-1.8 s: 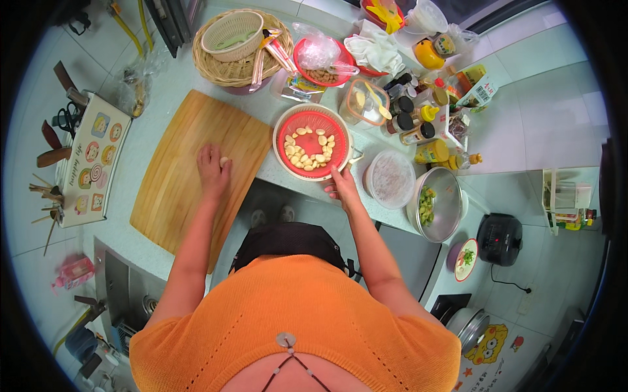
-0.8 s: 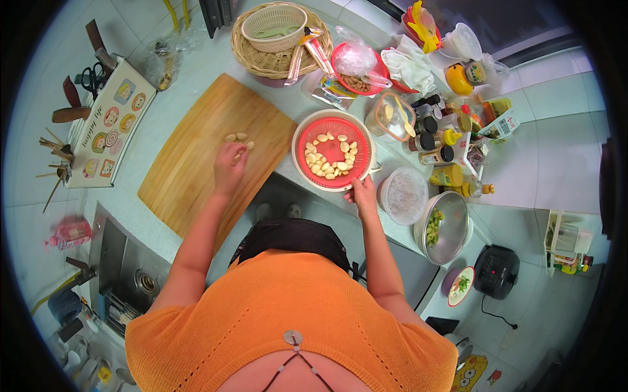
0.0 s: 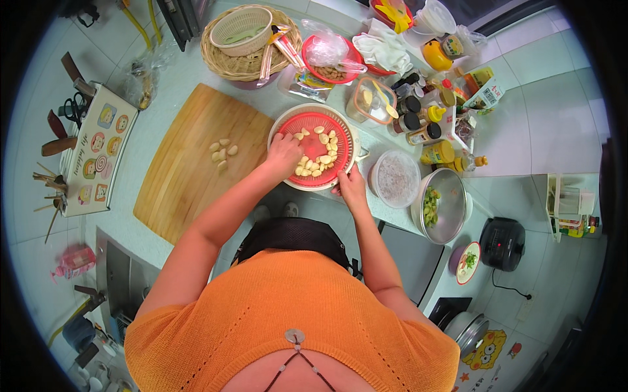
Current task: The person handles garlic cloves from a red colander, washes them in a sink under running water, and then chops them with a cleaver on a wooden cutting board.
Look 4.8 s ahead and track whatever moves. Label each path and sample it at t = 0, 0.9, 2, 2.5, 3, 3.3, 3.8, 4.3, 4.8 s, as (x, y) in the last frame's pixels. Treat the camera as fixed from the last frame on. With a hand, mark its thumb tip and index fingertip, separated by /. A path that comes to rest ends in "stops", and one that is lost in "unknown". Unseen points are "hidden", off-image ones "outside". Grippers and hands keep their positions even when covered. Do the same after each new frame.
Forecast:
red colander nested in a beige basket: (314, 146) (308, 144) (309, 144) (309, 144) (320, 140) (324, 136) (364, 71) outside outside
left hand: (294, 156)/(297, 153) (225, 155)/(222, 150) (278, 156)/(281, 151) (289, 154)/(289, 148) (212, 157)/(206, 155) (214, 156)/(207, 151) (216, 132)/(215, 125) (245, 109)/(246, 103) (237, 92)/(226, 83)
right hand: (340, 170)/(341, 163) (338, 167)/(337, 162) (340, 170)/(341, 163) (340, 170)/(341, 163) (350, 166)/(349, 163) (355, 165)/(353, 163) (390, 114)/(384, 114) (357, 21)/(348, 24) (347, 21)/(341, 24)

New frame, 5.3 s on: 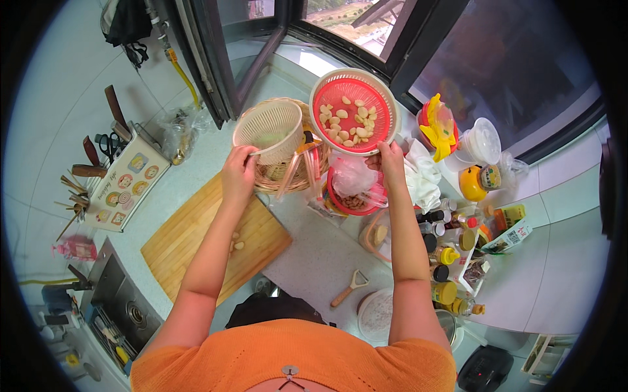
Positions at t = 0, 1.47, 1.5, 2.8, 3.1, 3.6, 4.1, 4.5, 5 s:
red colander nested in a beige basket: (353, 111) (281, 138) stops
handful of peeled garlic cloves: (237, 243) (237, 243) (237, 243) (218, 244) (223, 232) (230, 214) (232, 225) (227, 241) (201, 241)
left hand: (254, 157)/(254, 152) (252, 251)/(256, 246) (250, 253)/(254, 248) (215, 255)/(216, 248) (211, 270)/(211, 264) (194, 285)/(196, 280) (161, 308)/(162, 303) (150, 316)/(150, 311) (149, 308)/(149, 304)
right hand: (379, 140)/(375, 141) (340, 283)/(349, 276) (339, 287)/(349, 280) (229, 245)/(219, 227) (224, 250)/(217, 243) (231, 215)/(227, 207) (231, 221)/(232, 213) (227, 237)/(225, 229) (201, 237)/(202, 230)

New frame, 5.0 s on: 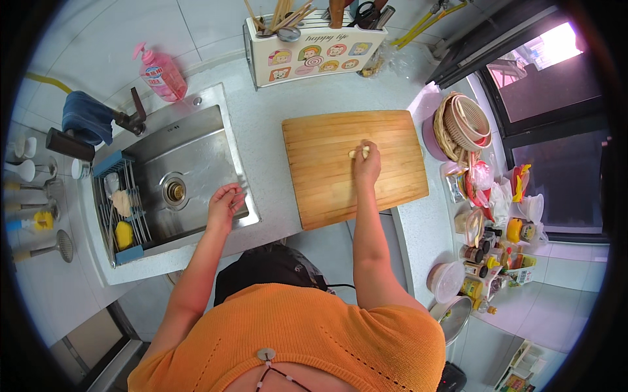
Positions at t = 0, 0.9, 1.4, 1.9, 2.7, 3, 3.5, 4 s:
handful of peeled garlic cloves: (361, 152) (286, 181) (215, 187) (196, 180) (145, 162) (135, 162) (142, 155) (136, 162)
left hand: (232, 190)/(236, 185) (147, 127)/(146, 119) (150, 105)/(149, 93) (150, 100)/(159, 90) (127, 169)/(134, 160) (133, 165)/(138, 156) (138, 158)/(143, 153) (125, 166)/(130, 160)
right hand: (359, 148)/(364, 143) (286, 166)/(286, 159) (228, 168)/(218, 170) (209, 161)/(202, 161) (151, 138)/(145, 148) (144, 139)/(143, 140) (142, 140)/(143, 134) (139, 149)/(135, 144)

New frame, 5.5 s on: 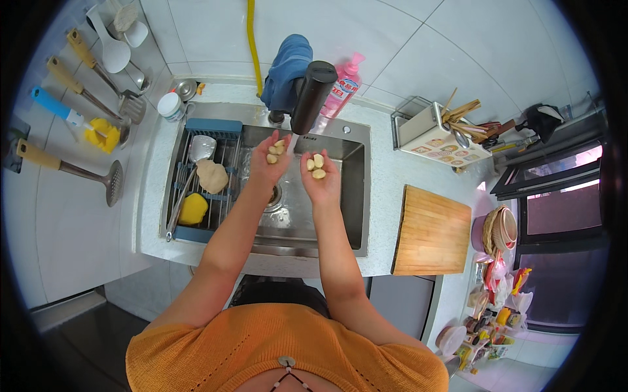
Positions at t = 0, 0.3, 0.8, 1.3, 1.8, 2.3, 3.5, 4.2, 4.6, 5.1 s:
handful of peeled garlic cloves: (316, 166) (292, 160) (292, 155) (324, 163) (301, 151) (283, 148) (318, 160) (280, 157) (279, 166) hidden
left hand: (269, 133)/(277, 131) (241, 134)/(250, 143) (253, 133)/(264, 136) (292, 130)/(300, 131) (257, 135)/(269, 134) (258, 136)/(271, 133) (284, 125)/(290, 133) (278, 133)/(283, 143) (279, 149)/(284, 148) (272, 193)/(272, 194)
right hand: (328, 153)/(323, 150) (300, 137)/(294, 140) (307, 130)/(296, 136) (343, 145)/(332, 143) (312, 133)/(300, 137) (297, 129)/(287, 132) (336, 141)/(321, 146) (308, 126)/(306, 125) (311, 96)/(307, 93) (306, 198)/(307, 196)

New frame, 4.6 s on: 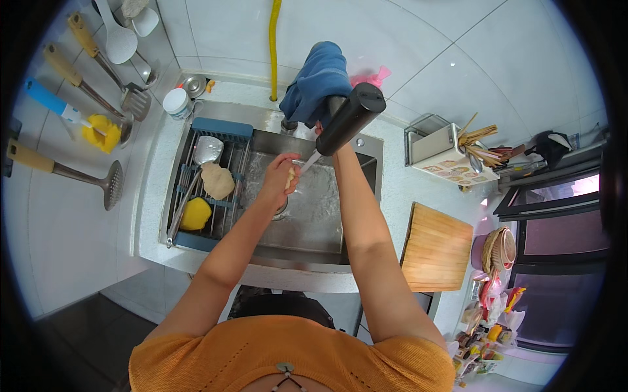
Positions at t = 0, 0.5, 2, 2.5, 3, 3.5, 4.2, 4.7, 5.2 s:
handful of peeled garlic cloves: (290, 177) hidden (436, 261) (443, 262) (443, 262) (443, 262) (443, 262) (446, 260) (439, 254)
cleaver with wooden handle: hidden hidden (484, 144) (484, 144) (485, 145) (504, 153) (474, 283) (449, 288) (448, 286)
left hand: (292, 159)/(297, 158) (278, 201)/(278, 201) (422, 262)/(430, 251) (420, 251)/(424, 247) (421, 244)/(425, 238) (419, 247)/(424, 239) (422, 247)/(427, 240) (436, 264)/(447, 256) (436, 259)/(441, 255)
right hand: (328, 105)/(324, 101) (313, 209)/(314, 206) (434, 256)/(439, 252) (469, 224)/(469, 220) (479, 156)/(485, 154) (514, 151)/(516, 150) (476, 294)/(479, 291) (444, 313)/(446, 304) (440, 312)/(445, 302)

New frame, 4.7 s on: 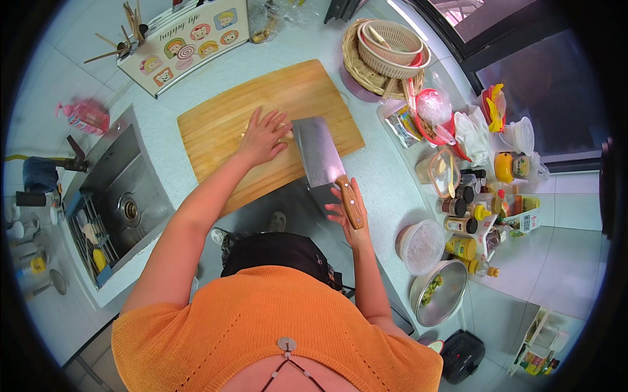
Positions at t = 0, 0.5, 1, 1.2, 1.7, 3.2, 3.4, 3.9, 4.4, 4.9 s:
handful of peeled garlic cloves: (286, 130) (266, 132) (247, 135) (247, 135) (247, 135) hidden hidden hidden hidden hidden
cleaver with wooden handle: (322, 160) (318, 159) (314, 158) (313, 158) (345, 145) (324, 144) (320, 150) (329, 143) (322, 144) (320, 153)
left hand: (283, 143)/(288, 124) (272, 140)/(274, 130) (285, 140)/(286, 131) (285, 139)/(286, 131) (302, 144)/(301, 137) (265, 138)/(265, 129) stops
right hand: (348, 199)/(352, 180) (341, 199)/(348, 178) (334, 205)/(337, 181) (347, 192)/(330, 183) (334, 198)/(346, 174) (323, 193)/(324, 166) (322, 196)/(323, 166) (328, 192)/(329, 162) stops

